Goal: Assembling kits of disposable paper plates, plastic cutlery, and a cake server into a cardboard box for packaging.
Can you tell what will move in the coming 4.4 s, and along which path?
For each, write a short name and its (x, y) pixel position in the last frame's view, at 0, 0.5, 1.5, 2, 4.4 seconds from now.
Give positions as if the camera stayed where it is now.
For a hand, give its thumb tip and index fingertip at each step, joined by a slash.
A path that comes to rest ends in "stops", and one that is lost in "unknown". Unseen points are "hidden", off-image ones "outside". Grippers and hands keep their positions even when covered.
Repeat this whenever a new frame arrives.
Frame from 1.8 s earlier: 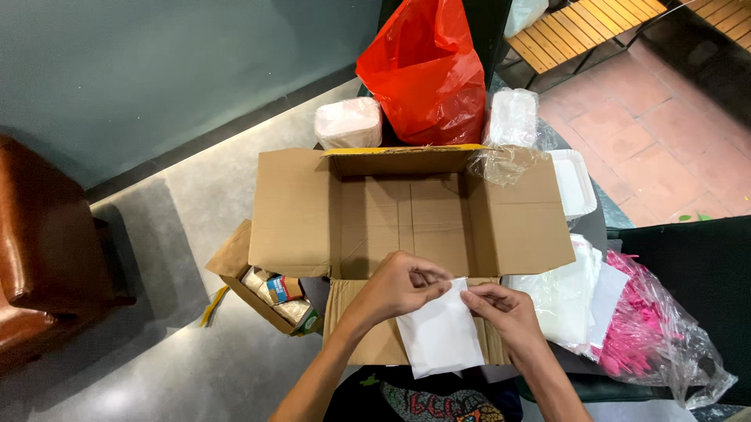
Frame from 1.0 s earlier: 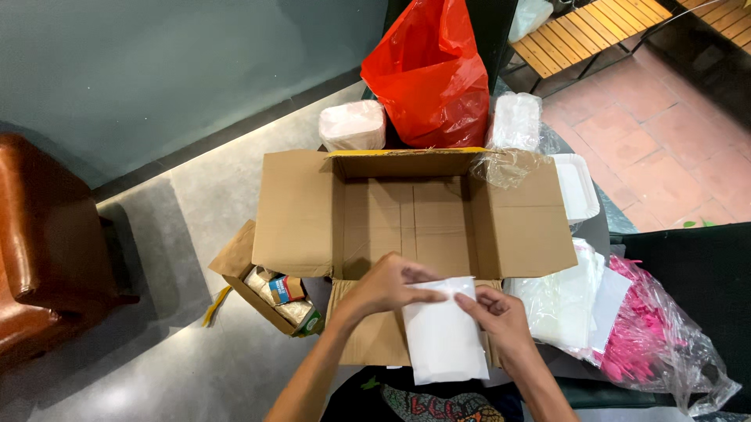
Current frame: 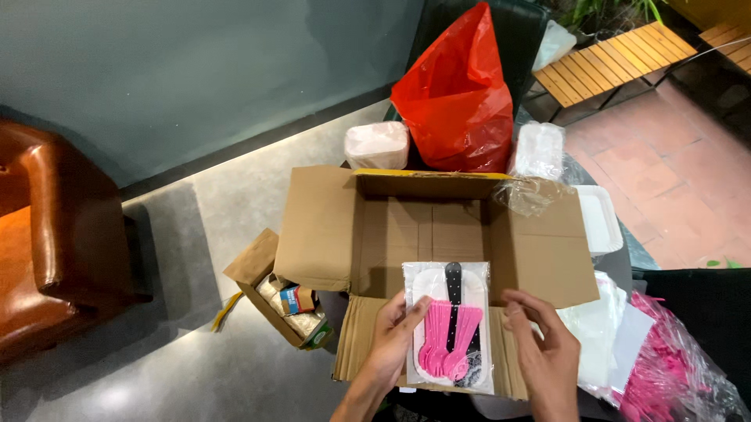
bagged kit of plates, pink cutlery and black cake server: (448, 325) (450, 323) (427, 316) (404, 226) (550, 199)
large open cardboard box: (428, 250) (428, 250) (428, 250) (433, 251) (559, 225)
left hand: (429, 300)/(432, 288) (434, 289)/(436, 272) (393, 269)/(395, 268) (423, 335)/(410, 310) (534, 83)/(540, 93)
right hand: (509, 307)/(501, 294) (476, 341)/(470, 320) (471, 342)/(462, 334) (423, 245)/(430, 243) (632, 348)/(622, 340)

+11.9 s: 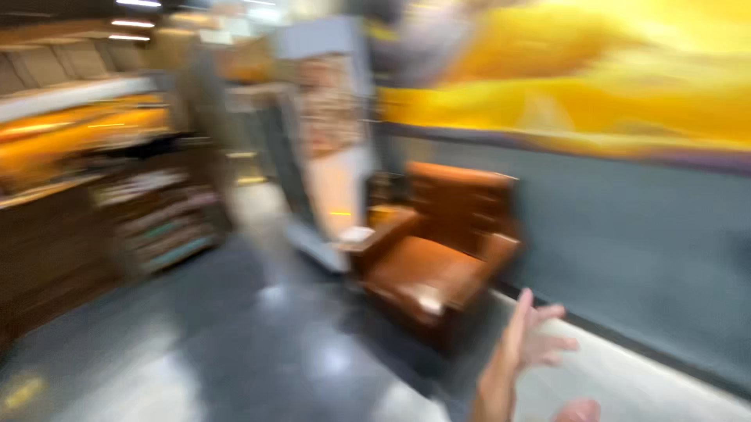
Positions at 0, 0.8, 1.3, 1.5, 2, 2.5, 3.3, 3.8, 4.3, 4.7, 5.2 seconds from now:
left hand: (547, 385)/(520, 298) outside outside outside outside outside outside unknown

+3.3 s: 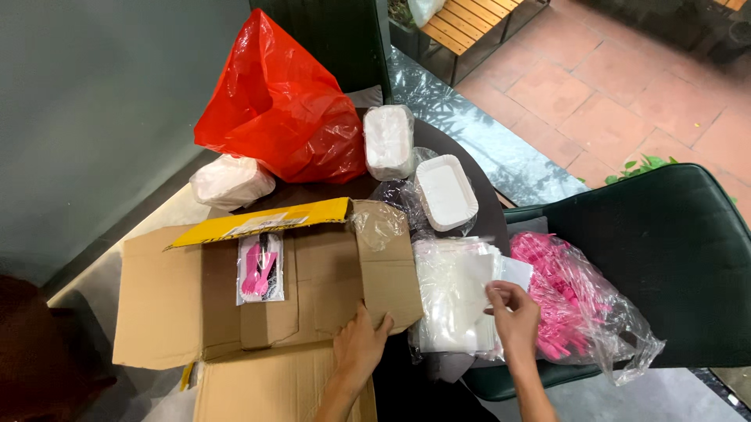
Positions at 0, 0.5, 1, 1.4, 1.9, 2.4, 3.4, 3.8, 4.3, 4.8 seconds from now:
clear plastic bag with white paper sheet: (481, 295) (496, 281) (381, 293) (306, 317) (302, 344) (320, 289) stops
left hand: (390, 314)/(368, 314) (396, 299)/(380, 281) (352, 300)/(358, 294) (278, 318)/(286, 317) (270, 322)/(276, 315) (308, 285)/(306, 290) (389, 330)/(382, 296) (396, 334)/(390, 300) (401, 330)/(391, 299) (428, 222)/(422, 201)
right hand: (489, 289)/(489, 285) (525, 281)/(525, 270) (401, 329)/(398, 312) (343, 343)/(342, 347) (333, 351)/(337, 343) (405, 382)/(404, 365) (430, 218)/(468, 179) (430, 211)/(466, 171) stops

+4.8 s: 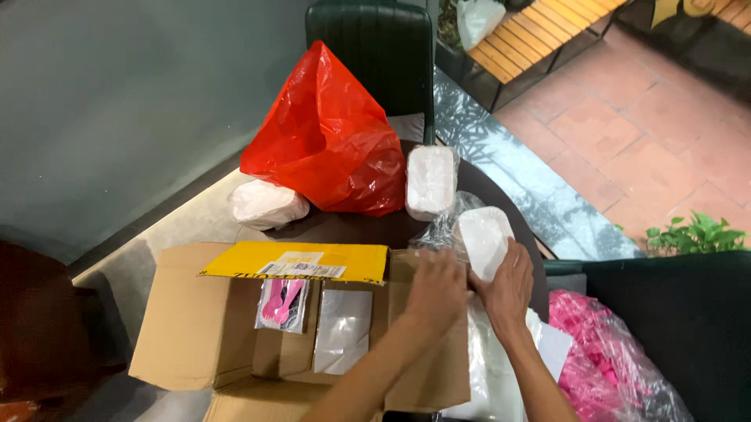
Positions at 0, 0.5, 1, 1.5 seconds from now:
small stack of white paper plates: (486, 241) (507, 270) (515, 302) (406, 386)
left hand: (471, 291)/(465, 266) (438, 255)/(426, 248) (451, 321)/(448, 302) outside/(390, 378)
right hand: (470, 269)/(511, 238) (489, 294)/(531, 266) (509, 320)/(531, 301) outside/(440, 387)

